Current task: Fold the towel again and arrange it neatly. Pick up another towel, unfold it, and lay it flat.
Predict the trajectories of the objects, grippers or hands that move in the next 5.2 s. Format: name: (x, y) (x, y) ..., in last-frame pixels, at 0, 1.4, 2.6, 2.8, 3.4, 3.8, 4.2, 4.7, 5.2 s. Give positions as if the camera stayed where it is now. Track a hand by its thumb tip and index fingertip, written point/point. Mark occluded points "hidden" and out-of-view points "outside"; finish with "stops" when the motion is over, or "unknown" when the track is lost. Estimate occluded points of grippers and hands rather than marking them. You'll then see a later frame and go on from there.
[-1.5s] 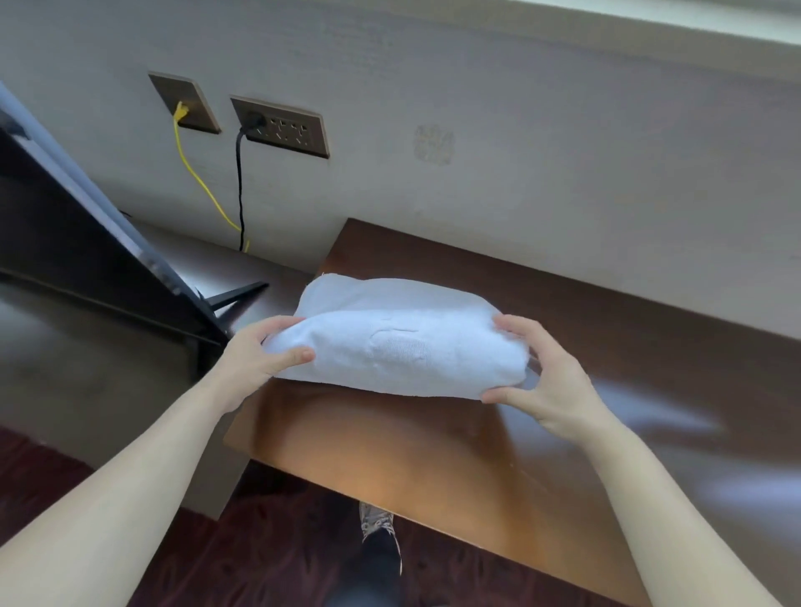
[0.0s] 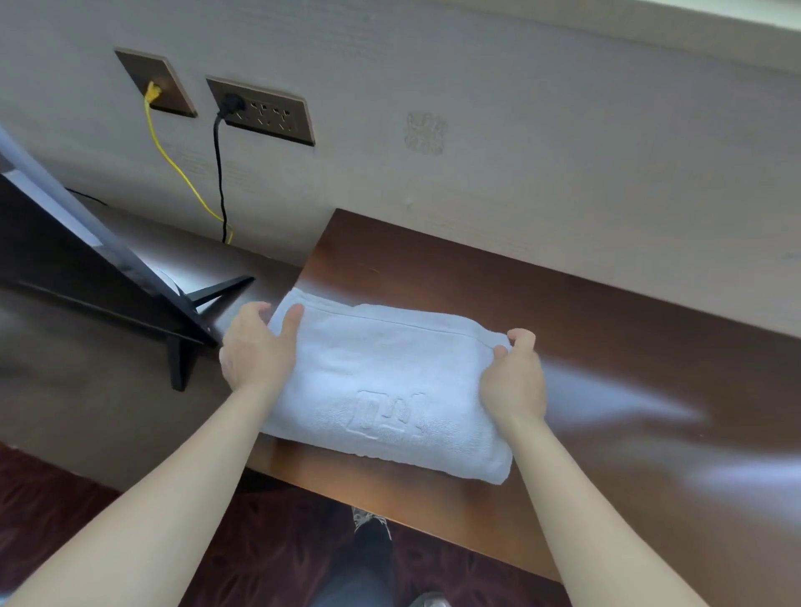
white towel with embossed logo: (388, 382) (412, 272) (408, 258) (408, 258) (401, 264) stops
left hand: (294, 305)/(270, 313) (390, 196)/(372, 213) (382, 235)/(378, 208) (358, 219)/(343, 196) (341, 192)/(339, 193) (423, 232)/(426, 220) (425, 249)/(426, 222) (382, 252)/(378, 230) (660, 389)/(625, 342)
right hand: (508, 349)/(512, 335) (482, 225)/(494, 243) (447, 250)/(463, 229) (452, 247)/(471, 224) (455, 246)/(463, 223) (457, 245)/(466, 221) (445, 253)/(458, 234) (511, 275)/(524, 265) (725, 389)/(730, 370)

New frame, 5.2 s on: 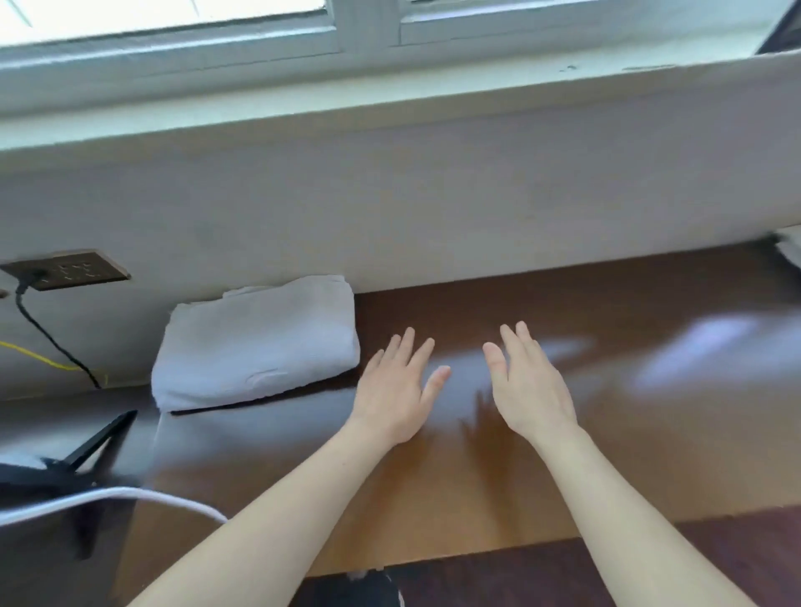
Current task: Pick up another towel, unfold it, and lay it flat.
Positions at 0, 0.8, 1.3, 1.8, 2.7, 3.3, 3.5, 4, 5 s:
white towel with frayed edges: hidden outside outside outside outside outside outside (668, 350) (584, 360)
left hand: (444, 367)/(427, 336) outside outside outside outside outside outside (614, 351)/(574, 321) (621, 401)/(591, 373)
right hand: (489, 345)/(504, 324) outside outside outside outside outside outside (728, 280)/(695, 287) (687, 371)/(676, 320)

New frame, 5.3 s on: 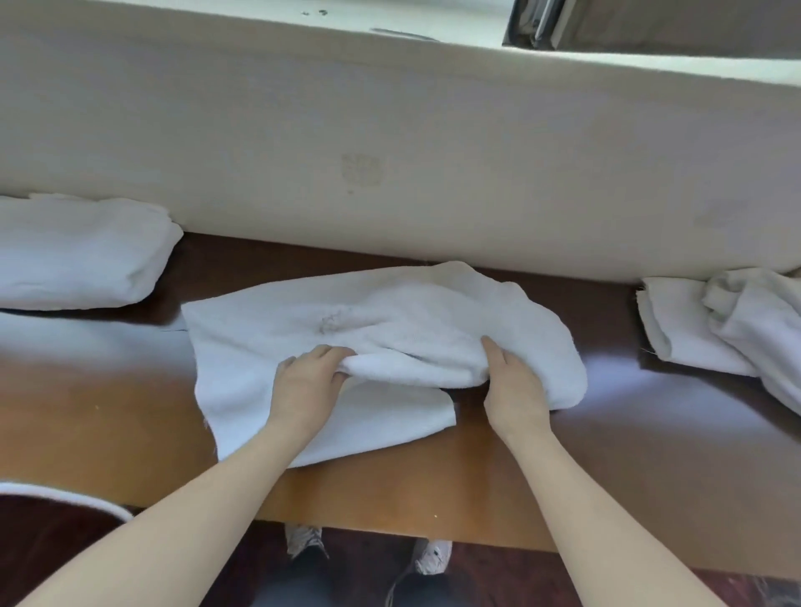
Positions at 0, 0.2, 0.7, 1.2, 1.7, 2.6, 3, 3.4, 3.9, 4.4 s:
white towel with frayed edges: (382, 350) (388, 350) (402, 326) (468, 289) (440, 291) (413, 270) (364, 298) (372, 398) (359, 416) (359, 416)
left hand: (341, 374)/(349, 361) (321, 330)/(328, 318) (304, 304)/(316, 296) (402, 367)/(390, 350) (250, 256)/(260, 219) (217, 143)/(157, 147) (197, 334)/(127, 336) (235, 474)/(193, 461) (368, 386)/(365, 362) (404, 340)/(397, 306)
right hand: (502, 382)/(492, 333) (523, 367)/(509, 333) (562, 231)/(550, 190) (589, 74)/(581, 11) (650, 158)/(671, 145) (585, 182)/(657, 215) (540, 367)/(594, 396) (472, 478)/(513, 491) (495, 381)/(494, 390) (473, 348)/(486, 317)

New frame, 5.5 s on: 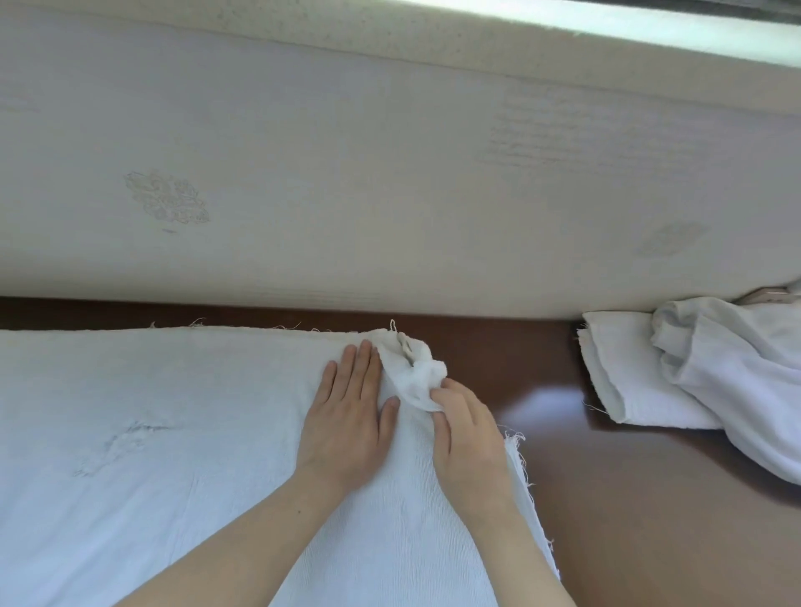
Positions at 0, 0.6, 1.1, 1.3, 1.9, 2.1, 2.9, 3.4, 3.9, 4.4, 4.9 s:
left hand: (390, 394)/(370, 354) (385, 395)/(369, 347) (395, 394)/(386, 347) (401, 397)/(389, 347) (399, 395)/(384, 347) (399, 395)/(384, 347) (402, 397)/(388, 350) stops
right hand: (444, 409)/(431, 393) (455, 364)/(464, 353) (456, 357)/(478, 351) (455, 354)/(471, 343) (499, 352)/(478, 376) (487, 354)/(474, 384) (489, 349)/(488, 348) (482, 343)/(483, 376) (500, 335)/(499, 360) (445, 367)/(473, 392) (457, 333)/(460, 367)

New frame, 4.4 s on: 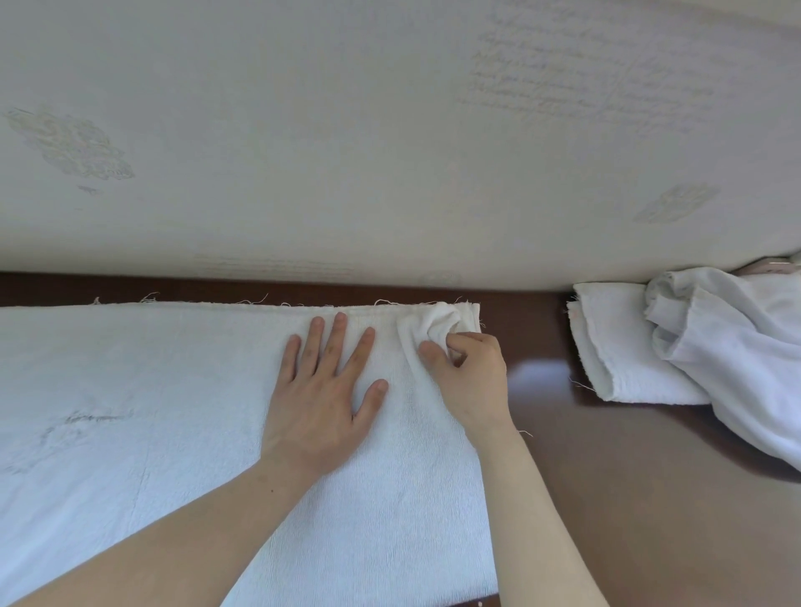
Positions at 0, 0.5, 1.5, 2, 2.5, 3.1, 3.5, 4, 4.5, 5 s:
left hand: (379, 379)/(364, 326) (379, 377)/(365, 325) (379, 382)/(363, 326) (419, 532)/(425, 465) (251, 491)/(244, 420) (59, 509)/(73, 439) outside outside outside outside
right hand: (425, 344)/(454, 373) (438, 309)/(440, 344) (470, 431)/(506, 398) (446, 483)/(471, 432) (446, 518)/(459, 460) (266, 483)/(313, 421) (5, 456)/(54, 389) outside outside/(4, 372) (274, 476)/(316, 420)

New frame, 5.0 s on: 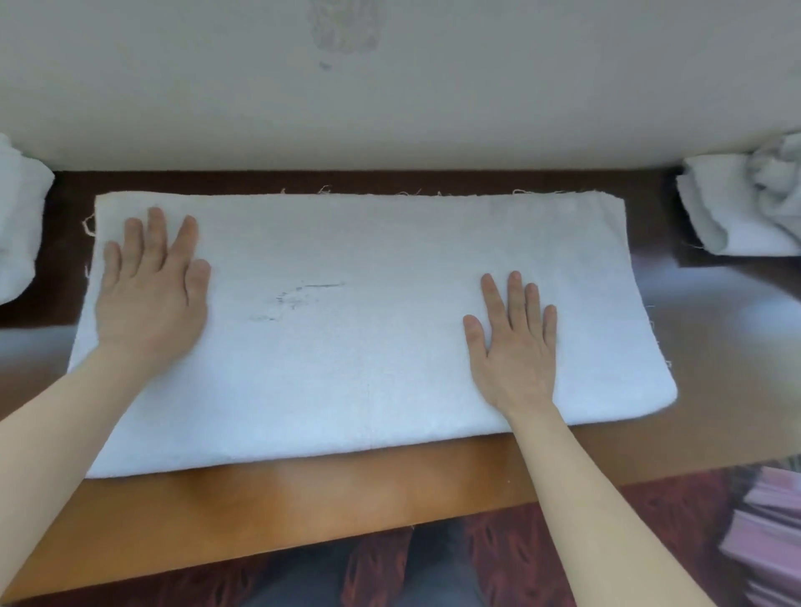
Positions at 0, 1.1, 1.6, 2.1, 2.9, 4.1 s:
white towel with frayed edges: (369, 323) (369, 323) (422, 307) (425, 312) (257, 334) (194, 325)
left hand: (197, 258)/(179, 220) (581, 279)/(561, 235) (663, 284)/(643, 278) (687, 277)/(606, 284) (310, 244)/(248, 252) (156, 265)/(167, 248)
right hand: (475, 316)/(494, 276) (604, 332)/(612, 297) (644, 336)/(653, 341) (668, 314)/(653, 336) (233, 301)/(284, 348) (60, 327)/(118, 348)

